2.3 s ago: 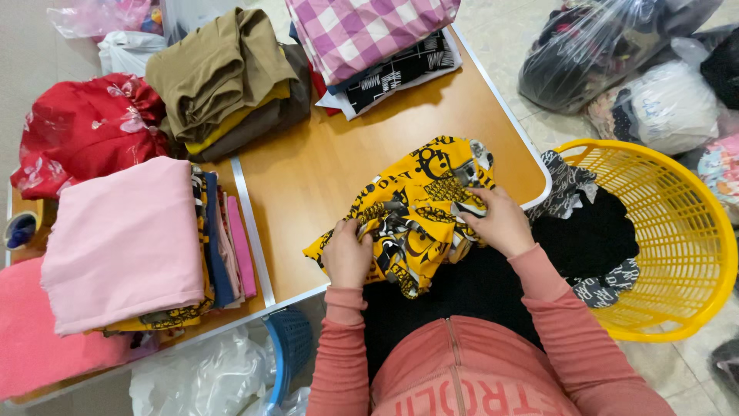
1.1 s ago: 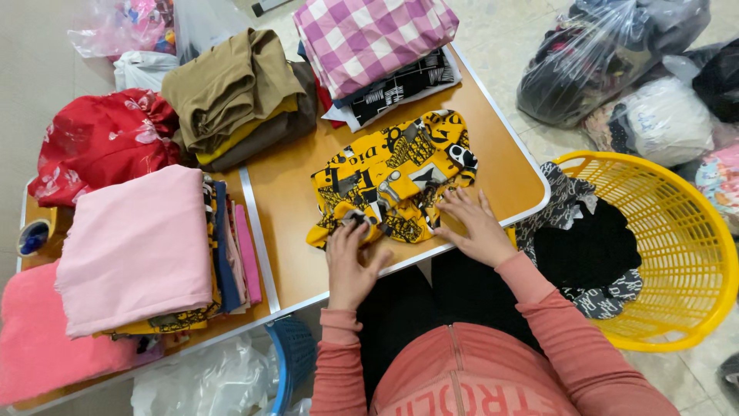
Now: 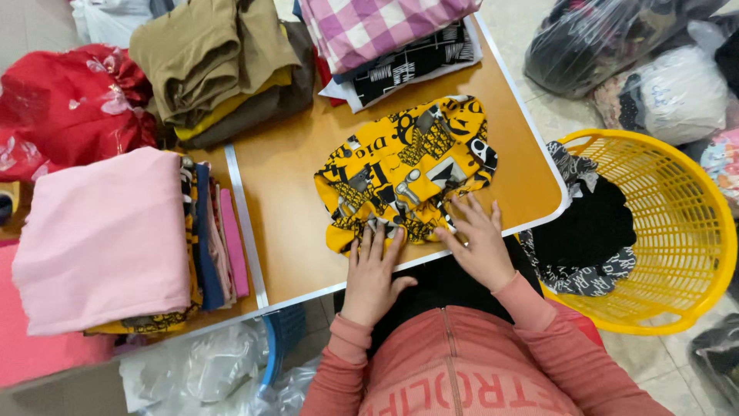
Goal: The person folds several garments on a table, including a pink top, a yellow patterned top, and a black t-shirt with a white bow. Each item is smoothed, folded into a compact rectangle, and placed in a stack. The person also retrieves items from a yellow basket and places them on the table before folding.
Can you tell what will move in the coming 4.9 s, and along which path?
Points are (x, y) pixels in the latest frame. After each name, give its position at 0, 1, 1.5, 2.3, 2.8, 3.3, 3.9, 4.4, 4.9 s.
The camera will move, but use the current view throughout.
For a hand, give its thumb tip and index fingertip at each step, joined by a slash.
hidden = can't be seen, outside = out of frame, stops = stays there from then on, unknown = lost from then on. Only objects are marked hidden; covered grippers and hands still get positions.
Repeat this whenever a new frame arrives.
yellow and black patterned top: (406, 173) (403, 206) (405, 179) (389, 197) stops
left hand: (411, 281)/(398, 232) (339, 219)/(340, 231) (283, 211)/(296, 214) (407, 258)/(407, 251) (400, 245)/(404, 239) (420, 253)/(416, 231) (419, 259)/(418, 246) (438, 275)/(437, 227) (437, 279)/(429, 229)
right hand: (438, 236)/(449, 222) (471, 210)/(462, 211) (524, 181)/(509, 174) (456, 220)/(445, 216) (447, 241)/(434, 228) (464, 218)/(451, 208) (474, 203)/(476, 194) (438, 255)/(435, 228) (440, 256)/(431, 242)

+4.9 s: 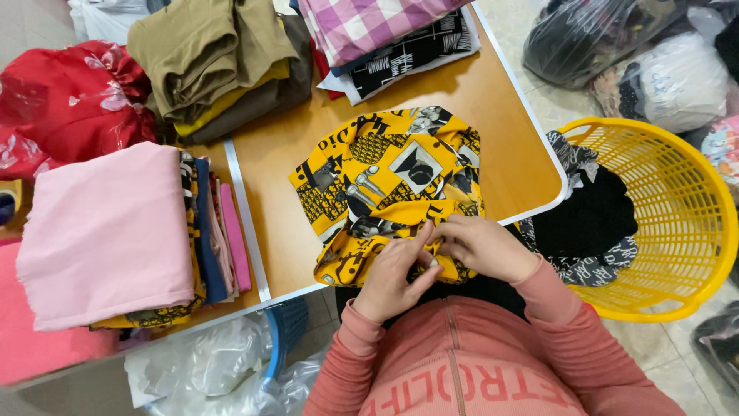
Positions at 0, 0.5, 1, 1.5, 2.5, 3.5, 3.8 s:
yellow and black patterned top: (389, 191) (398, 192) (398, 188) (395, 187) (394, 188) (410, 190) (412, 183)
left hand: (437, 271)/(429, 220) (379, 251)/(377, 224) (346, 242)/(349, 230) (328, 254)/(323, 263) (340, 242)/(338, 223) (334, 235)/(327, 226) (316, 232)/(304, 230)
right hand: (441, 249)/(431, 234) (496, 191)/(492, 179) (489, 192)/(490, 181) (488, 199)/(493, 192) (486, 200)/(489, 194) (571, 157)/(551, 147) (579, 164)/(547, 148)

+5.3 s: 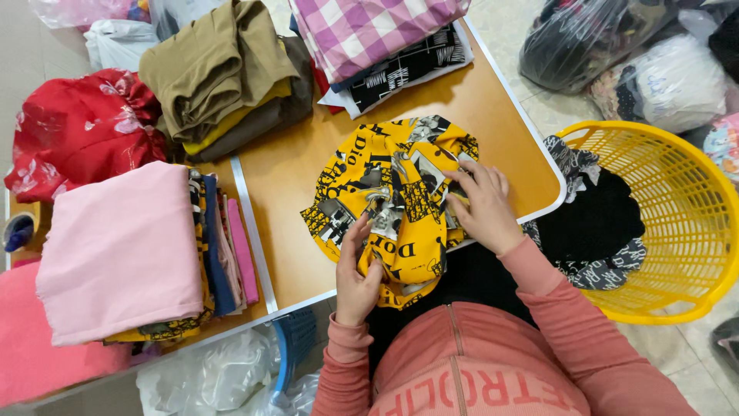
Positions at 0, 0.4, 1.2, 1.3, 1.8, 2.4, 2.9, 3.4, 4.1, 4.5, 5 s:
yellow and black patterned top: (395, 206) (398, 203) (389, 202) (386, 206) (361, 209) (355, 214) (355, 230) (327, 229) (348, 219) (361, 221) (363, 222)
left hand: (376, 261)/(364, 218) (327, 237)/(311, 214) (388, 256)/(393, 231) (389, 259)/(387, 235) (331, 238)/(323, 226) (346, 250)/(339, 247) (302, 245)/(296, 243) (269, 264)/(252, 246) (280, 265)/(259, 244) (240, 260)/(231, 252) (318, 240)/(294, 221)
right hand: (448, 201)/(447, 176) (462, 182)/(466, 176) (414, 275)/(406, 261) (424, 226)/(421, 213) (449, 206)/(460, 200) (424, 207)/(420, 210) (425, 233)/(432, 211) (524, 149)/(520, 145) (454, 174)/(445, 164) (569, 136)/(560, 153) (431, 247)/(433, 233)

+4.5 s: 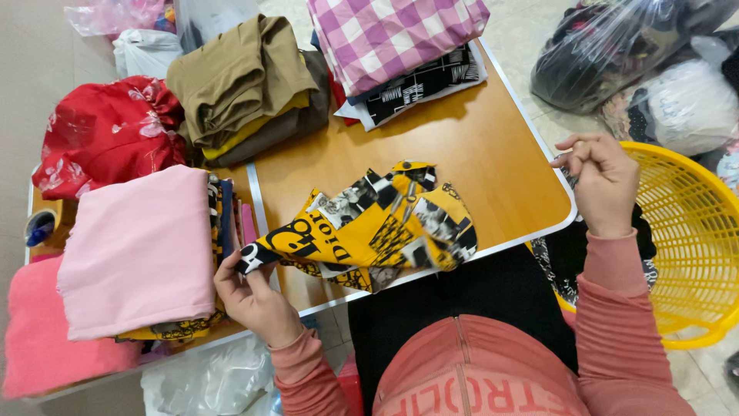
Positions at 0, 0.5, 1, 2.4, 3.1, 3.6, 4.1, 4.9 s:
yellow and black patterned top: (372, 229) (374, 230) (419, 216) (410, 199) (431, 208) (422, 222) (422, 222) (405, 182)
left hand: (252, 262)/(244, 253) (329, 246)/(307, 226) (367, 259)/(364, 252) (340, 245)/(336, 245) (352, 247)/(349, 251) (382, 250)/(365, 253) (360, 244)/(344, 234) (286, 139)/(293, 146)
right hand: (580, 156)/(571, 172) (439, 258)/(441, 245) (537, 175)/(520, 175) (510, 193)/(503, 195) (584, 173)/(572, 173) (510, 217)/(525, 215) (520, 206)/(540, 200) (515, 88)/(522, 86)

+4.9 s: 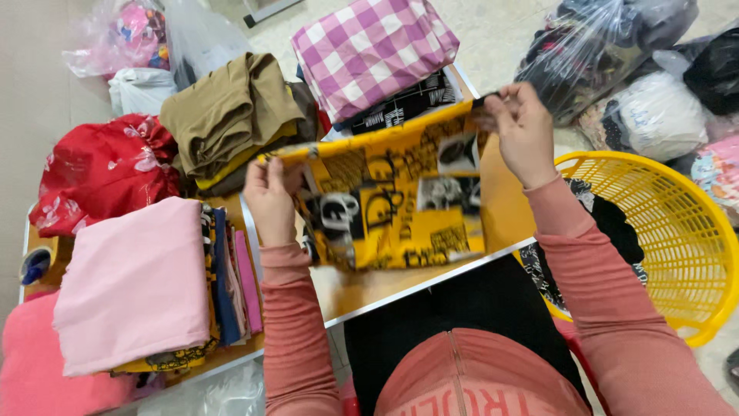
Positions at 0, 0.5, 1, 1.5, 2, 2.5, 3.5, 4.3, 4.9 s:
yellow and black patterned top: (390, 191) (373, 179) (385, 209) (379, 204) (384, 198) (383, 241) (398, 214) (395, 226) (393, 217)
left hand: (274, 154)/(281, 160) (298, 240)/(300, 238) (326, 247)/(318, 259) (308, 211)/(303, 203) (300, 186)/(296, 185) (298, 266)/(297, 273) (306, 198)/(303, 194) (298, 233)/(286, 228) (308, 219)/(303, 220)
right hand: (489, 97)/(496, 96) (529, 167)/(535, 160) (497, 213)/(510, 218) (470, 221)/(470, 201) (493, 194)/(497, 186) (496, 241)/(497, 238) (498, 132)/(503, 120) (494, 202)/(496, 193) (452, 152)/(452, 147)

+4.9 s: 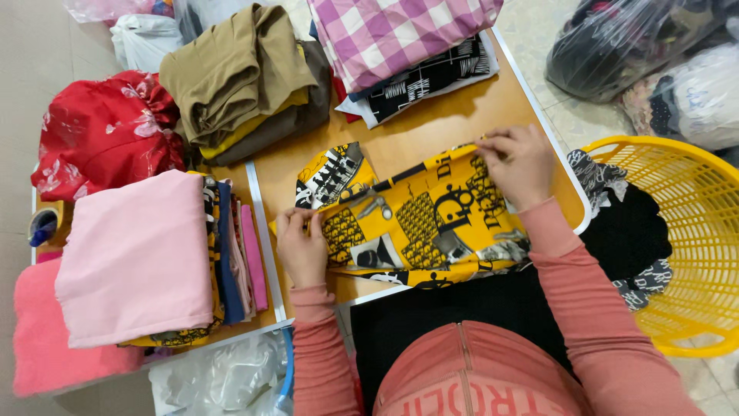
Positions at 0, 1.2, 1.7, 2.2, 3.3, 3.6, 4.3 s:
yellow and black patterned top: (410, 217) (426, 224) (426, 226) (421, 227) (432, 250) (422, 247) (399, 171)
left hand: (319, 214)/(313, 215) (367, 227)/(370, 215) (365, 200)/(364, 200) (347, 235)/(350, 231) (389, 275)/(388, 253) (331, 243)/(328, 230) (289, 217)/(275, 216)
right hand: (480, 148)/(480, 143) (494, 234)/(498, 220) (511, 217)/(513, 212) (488, 256)/(494, 240) (542, 215)/(537, 200) (534, 228)/(520, 203) (560, 127)/(557, 123)

